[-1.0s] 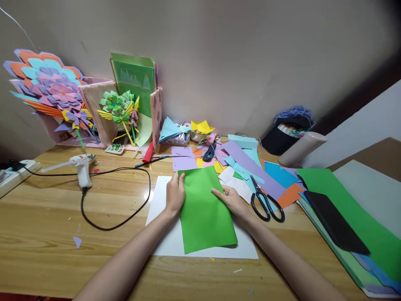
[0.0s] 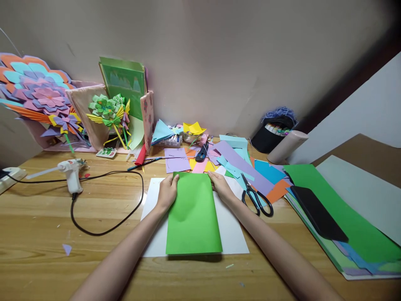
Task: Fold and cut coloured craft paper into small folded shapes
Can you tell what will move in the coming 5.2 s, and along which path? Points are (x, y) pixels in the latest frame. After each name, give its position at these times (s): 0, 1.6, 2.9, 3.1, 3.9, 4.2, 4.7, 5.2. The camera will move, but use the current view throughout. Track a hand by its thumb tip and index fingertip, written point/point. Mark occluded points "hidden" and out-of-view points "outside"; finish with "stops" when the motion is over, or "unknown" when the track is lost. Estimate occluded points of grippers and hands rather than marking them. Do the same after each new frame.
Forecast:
large green paper sheet: (194, 213) (186, 195) (189, 175) (184, 166) (199, 160) (193, 173) (192, 179) (194, 167)
right hand: (206, 173)/(203, 178) (198, 187)/(199, 195) (215, 173)/(216, 176) (211, 173)/(210, 175) (200, 181)/(198, 180) (191, 190)/(192, 194) (191, 194)/(188, 199) (196, 190)/(197, 192)

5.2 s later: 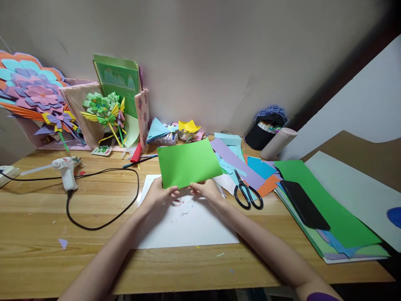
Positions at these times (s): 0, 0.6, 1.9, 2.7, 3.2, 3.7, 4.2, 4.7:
large green paper sheet: (188, 164) (188, 161) (196, 163) (194, 167) (205, 155) (183, 191) (202, 193) (195, 188)
left hand: (183, 187)/(177, 185) (180, 186)/(175, 185) (188, 187)/(185, 190) (181, 189)/(177, 188) (166, 173)/(165, 173) (174, 182)/(170, 173) (190, 189)/(194, 182) (176, 187)/(178, 185)
right hand: (190, 185)/(191, 187) (216, 174)/(218, 176) (208, 182)/(209, 189) (212, 180)/(213, 180) (212, 176)/(212, 176) (209, 188)/(210, 193) (209, 193)/(217, 192) (216, 185)/(218, 185)

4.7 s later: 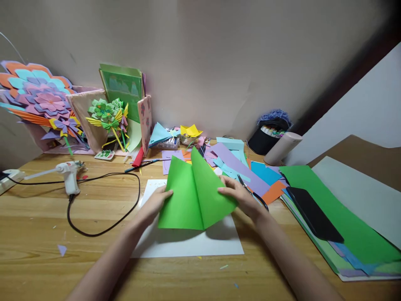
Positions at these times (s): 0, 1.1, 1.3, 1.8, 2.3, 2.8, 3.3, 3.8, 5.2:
large green paper sheet: (196, 194) (191, 208) (191, 208) (190, 209) (190, 205) (191, 204) (193, 198) (168, 194) (161, 189)
smaller green paper piece: hidden hidden hidden hidden hidden hidden hidden (214, 192) (191, 191)
left hand: (177, 192)/(179, 190) (185, 186)/(186, 176) (185, 186)/(186, 175) (184, 185)/(186, 175) (186, 193)/(186, 179) (186, 193)/(187, 179) (189, 198)/(189, 182) (190, 205)/(190, 188) (184, 191)/(179, 196)
right hand: (218, 191)/(220, 191) (218, 185)/(227, 191) (220, 186)/(228, 193) (221, 191)/(224, 197) (220, 190)/(222, 196) (223, 203)/(219, 202) (224, 205)/(222, 199) (226, 206)/(224, 197) (213, 193)/(204, 181)

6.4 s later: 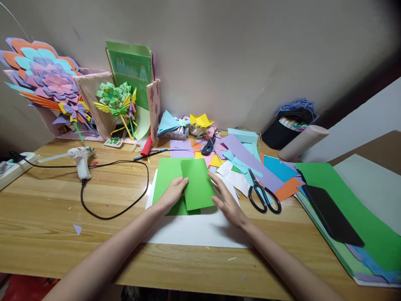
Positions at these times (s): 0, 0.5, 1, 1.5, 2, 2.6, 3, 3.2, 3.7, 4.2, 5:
smaller green paper piece: (197, 184) (199, 195) (196, 196) (196, 197) (197, 199) (198, 190) (197, 186) (195, 183) (193, 179) (202, 168) (206, 171)
left hand: (192, 179)/(194, 184) (191, 178)/(191, 185) (190, 177)/(190, 186) (188, 178)/(186, 188) (190, 179)/(188, 190) (194, 181)/(193, 188) (192, 182)/(191, 186) (191, 179)/(188, 185) (187, 176)/(185, 182) (197, 183)/(191, 178) (200, 188)/(195, 191)
right hand: (208, 196)/(205, 176) (202, 186)/(200, 185) (201, 188)/(199, 187) (204, 185)/(202, 184) (211, 176)/(214, 183) (207, 185)/(204, 185) (206, 185)/(205, 193) (204, 187)/(206, 196) (201, 194)/(202, 203) (202, 191)/(200, 194) (198, 193)/(197, 196)

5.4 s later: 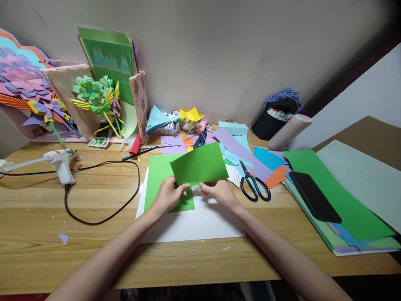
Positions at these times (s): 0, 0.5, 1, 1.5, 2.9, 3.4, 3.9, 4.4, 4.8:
smaller green paper piece: (199, 166) (191, 162) (196, 165) (207, 157) (197, 184) (193, 196) (190, 198) (191, 199) (192, 189)
left hand: (190, 185)/(186, 189) (184, 180)/(180, 184) (188, 183)/(183, 186) (167, 167)/(165, 169) (168, 170)/(167, 164) (184, 181)/(189, 178) (187, 188)/(186, 176) (187, 188)/(187, 176) (184, 185)/(183, 172)
right hand: (199, 184)/(202, 191) (223, 163)/(223, 165) (203, 177)/(203, 180) (209, 172)/(210, 175) (210, 174)/(208, 185) (211, 189)/(208, 195) (208, 173)/(215, 180) (210, 178)/(218, 185) (204, 177)/(212, 181)

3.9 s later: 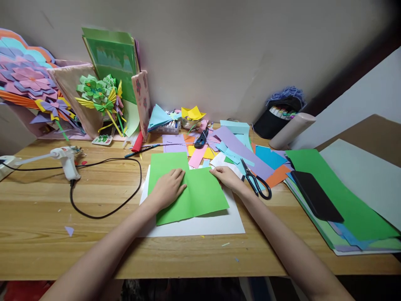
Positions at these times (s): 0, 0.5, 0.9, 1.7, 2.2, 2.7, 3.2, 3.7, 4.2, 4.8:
large green paper sheet: (167, 167) (167, 167) (167, 167) (167, 167) (167, 167) (167, 167) (167, 167) (165, 182) (166, 184) (169, 178)
smaller green paper piece: (190, 195) (191, 196) (192, 186) (192, 186) (194, 179) (198, 180) (210, 179) (171, 185) (203, 169) (222, 166)
left hand: (187, 185)/(187, 174) (187, 185)/(187, 173) (184, 182)/(183, 169) (180, 184)/(181, 169) (181, 181)/(180, 167) unknown
right hand: (208, 171)/(215, 178) (210, 176)/(218, 183) (205, 174)/(212, 179) (204, 179)/(212, 185) (202, 178)/(203, 180) (206, 182)/(206, 185) (214, 189)/(212, 184) (175, 191)/(176, 191) (207, 169)/(207, 170) (204, 183)/(191, 173)

